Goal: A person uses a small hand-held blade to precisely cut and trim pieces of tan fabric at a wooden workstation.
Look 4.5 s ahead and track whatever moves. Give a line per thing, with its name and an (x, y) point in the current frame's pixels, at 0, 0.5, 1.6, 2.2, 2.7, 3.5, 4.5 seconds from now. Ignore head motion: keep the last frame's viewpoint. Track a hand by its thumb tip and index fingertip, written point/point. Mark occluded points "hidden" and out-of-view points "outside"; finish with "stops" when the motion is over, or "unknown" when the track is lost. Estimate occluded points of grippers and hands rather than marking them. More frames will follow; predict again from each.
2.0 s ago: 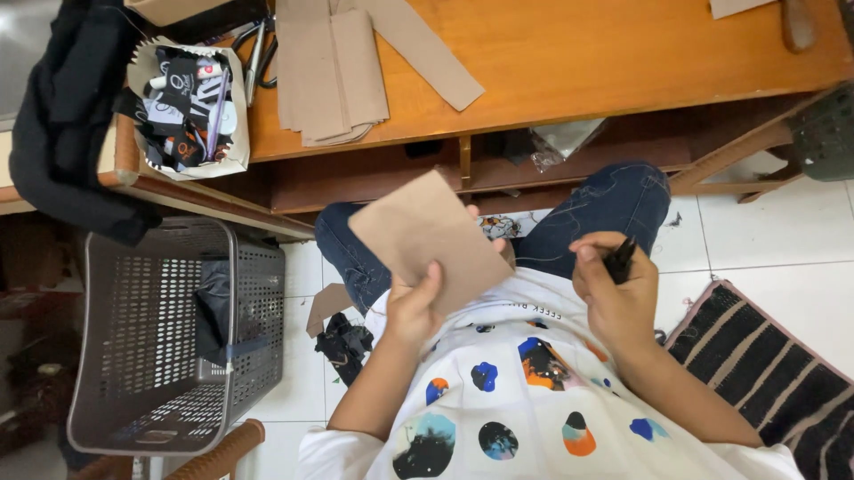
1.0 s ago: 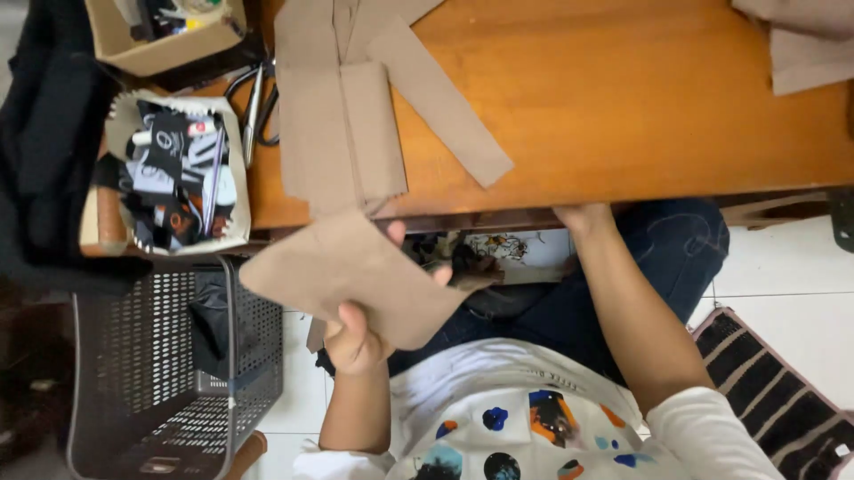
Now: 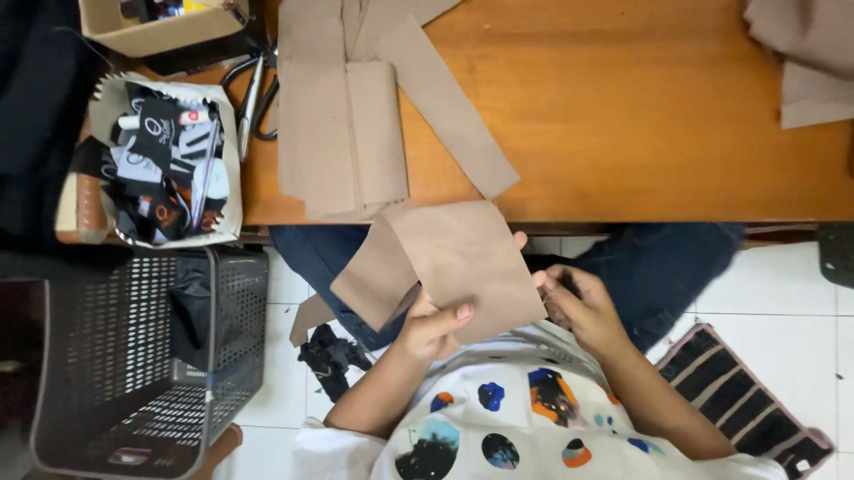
tan fabric piece: (454, 267) (457, 278) (476, 298) (483, 298) (479, 299) (479, 306) (489, 311)
small black thread snips: (567, 284) (570, 319) (567, 333) (561, 334) (555, 332) (554, 331) (567, 333)
left hand: (473, 310)/(462, 242) (479, 285)/(481, 242) (467, 286)/(508, 275) (476, 280)/(526, 279) (475, 280)/(522, 278) (477, 285)/(521, 279) (464, 339)/(481, 297)
right hand: (551, 282)/(544, 288) (526, 315)/(529, 302) (575, 319)/(544, 330) (568, 314)/(546, 346) (561, 312)/(542, 345) (561, 311)/(546, 347) (534, 338)/(541, 337)

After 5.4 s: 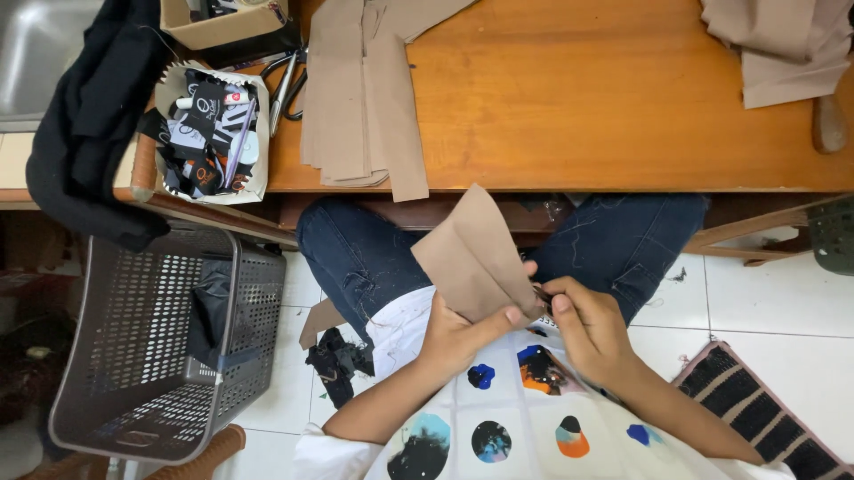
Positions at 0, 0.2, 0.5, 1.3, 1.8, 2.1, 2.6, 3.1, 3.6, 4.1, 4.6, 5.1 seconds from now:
small black thread snips: (546, 295) (545, 296) (552, 297) (533, 288) (533, 284) (532, 284) (530, 286) (530, 285) (536, 287) stops
left hand: (528, 320)/(512, 268) (527, 299)/(510, 264) (519, 290)/(500, 258) (523, 293)/(496, 258) (527, 295)/(503, 261) (527, 293)/(506, 261) (518, 287)/(500, 261) (523, 288)/(505, 265) (526, 288)/(510, 261) (527, 294)/(515, 262) stops
right hand: (561, 297)/(539, 301) (566, 297)/(538, 302) (546, 296)/(537, 296) (537, 291)/(532, 303) (548, 287)/(539, 310) (546, 285)/(534, 311) (542, 286)/(533, 314) (547, 282)/(536, 315) (556, 279)/(544, 318) (552, 274)/(541, 313) stops

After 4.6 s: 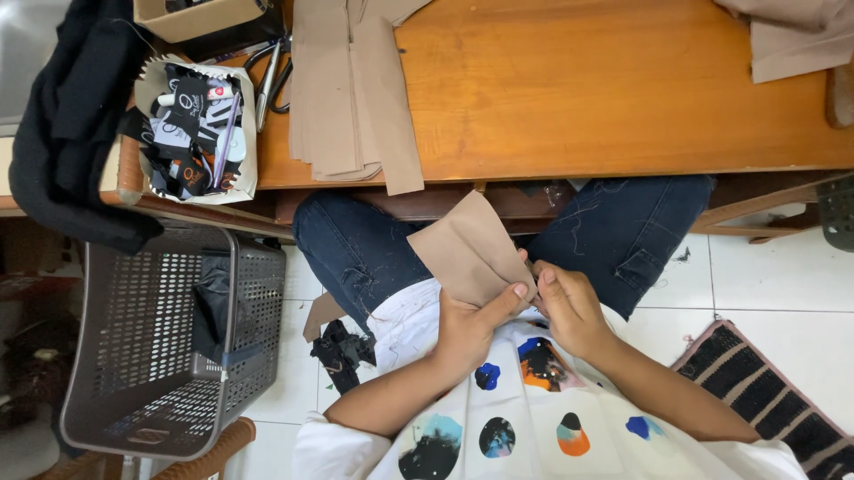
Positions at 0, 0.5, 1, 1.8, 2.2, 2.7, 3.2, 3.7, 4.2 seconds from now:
tan fabric piece: (472, 252) (474, 253) (477, 254) (480, 255) (482, 254) (485, 255) (489, 256) (503, 286) (483, 275)
small black thread snips: (534, 273) (536, 273) (536, 272) (539, 271) (544, 274) (550, 277) (555, 281) (581, 304) (580, 298)
left hand: (527, 289)/(513, 254) (531, 290)/(515, 255) (532, 291)/(514, 257) (533, 292)/(513, 252) (533, 294)/(513, 253) (539, 293)/(517, 253) (544, 297)/(519, 251) (491, 286)/(516, 268) (542, 315)/(526, 263)
right hand: (551, 264)/(541, 306) (554, 262)/(540, 304) (551, 261)/(541, 305) (555, 257)/(543, 307) (553, 259)/(544, 307) (555, 257)/(546, 309) (572, 258)/(543, 286) (542, 308)/(548, 304) (544, 298)/(548, 294)

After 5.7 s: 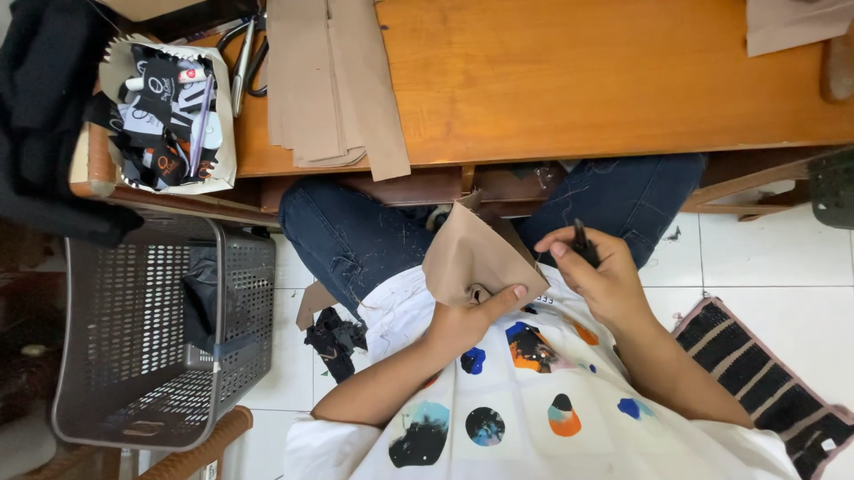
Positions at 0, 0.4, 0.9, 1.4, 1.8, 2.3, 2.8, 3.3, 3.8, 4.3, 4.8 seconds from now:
tan fabric piece: (478, 260) (462, 254) stops
small black thread snips: (583, 245) (570, 275) (538, 284) stops
left hand: (521, 287)/(507, 264) (522, 279)/(520, 266) (535, 281)/(517, 296) (530, 283)/(517, 275) (530, 282)/(519, 269) (526, 285)/(516, 268) (531, 287)/(501, 305) (530, 284)/(494, 305) (538, 280)/(515, 279) (536, 281)/(520, 263) (523, 280)/(514, 260)
right hand: (554, 247)/(545, 246) (575, 259)/(556, 281) (547, 278)/(535, 300) (545, 275)/(534, 298) (548, 271)/(540, 303) (546, 273)/(542, 309) (547, 271)/(548, 313) (546, 270)/(545, 309) (542, 264)/(542, 306) stops

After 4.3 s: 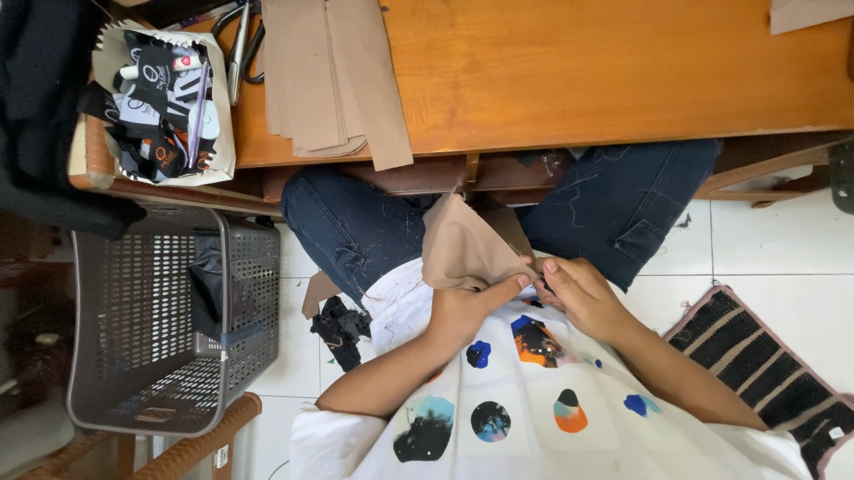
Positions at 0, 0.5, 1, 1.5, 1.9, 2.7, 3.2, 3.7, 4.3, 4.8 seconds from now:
tan fabric piece: (470, 249) (468, 249) (472, 251) (471, 251) (478, 256) (494, 263) (489, 261) (488, 260) stops
small black thread snips: (543, 280) (545, 280) (544, 281) (544, 278) (573, 272) (607, 257) (586, 276) (579, 284) (619, 233) (611, 242)
left hand: (543, 276)/(526, 257) (529, 274)/(520, 253) (534, 276)/(522, 254) (531, 274)/(524, 255) (547, 290)/(520, 226) (499, 259)/(513, 212) (493, 258)/(510, 212) (488, 254)/(518, 217) (477, 251)/(508, 215) (477, 251)/(500, 210)
right hand: (547, 257)/(549, 299) (547, 257)/(548, 300) (547, 258)/(547, 301) (551, 253)/(549, 298) (533, 276)/(534, 260) (569, 257)/(563, 238) (539, 303)/(545, 268) (534, 306)/(541, 282) (587, 227)/(578, 230) (582, 242)/(570, 247)

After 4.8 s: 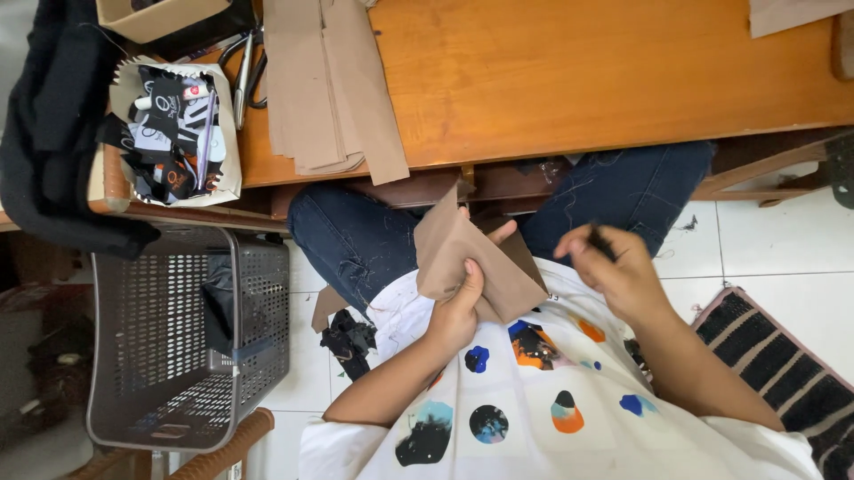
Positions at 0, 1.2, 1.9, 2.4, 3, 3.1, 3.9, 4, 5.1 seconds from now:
small black thread snips: (600, 244) (541, 286) (539, 286) (539, 282) (541, 288) (541, 288) (546, 284) (557, 277) (574, 277)
left hand: (468, 257)/(489, 216) (541, 275)/(525, 282) (546, 268)/(521, 283) (543, 259)/(516, 274) (521, 286)/(463, 213) (526, 287)/(481, 225) (528, 285)/(490, 237) (547, 299)/(516, 257) (514, 282)/(509, 236)
right hand: (572, 244)/(562, 250) (549, 273)/(560, 313) (545, 273)/(561, 313) (547, 271)/(562, 310) (546, 269)/(562, 312) (547, 270)/(563, 311) (555, 267)/(562, 308) (564, 270)/(539, 275) (526, 289)/(529, 272)

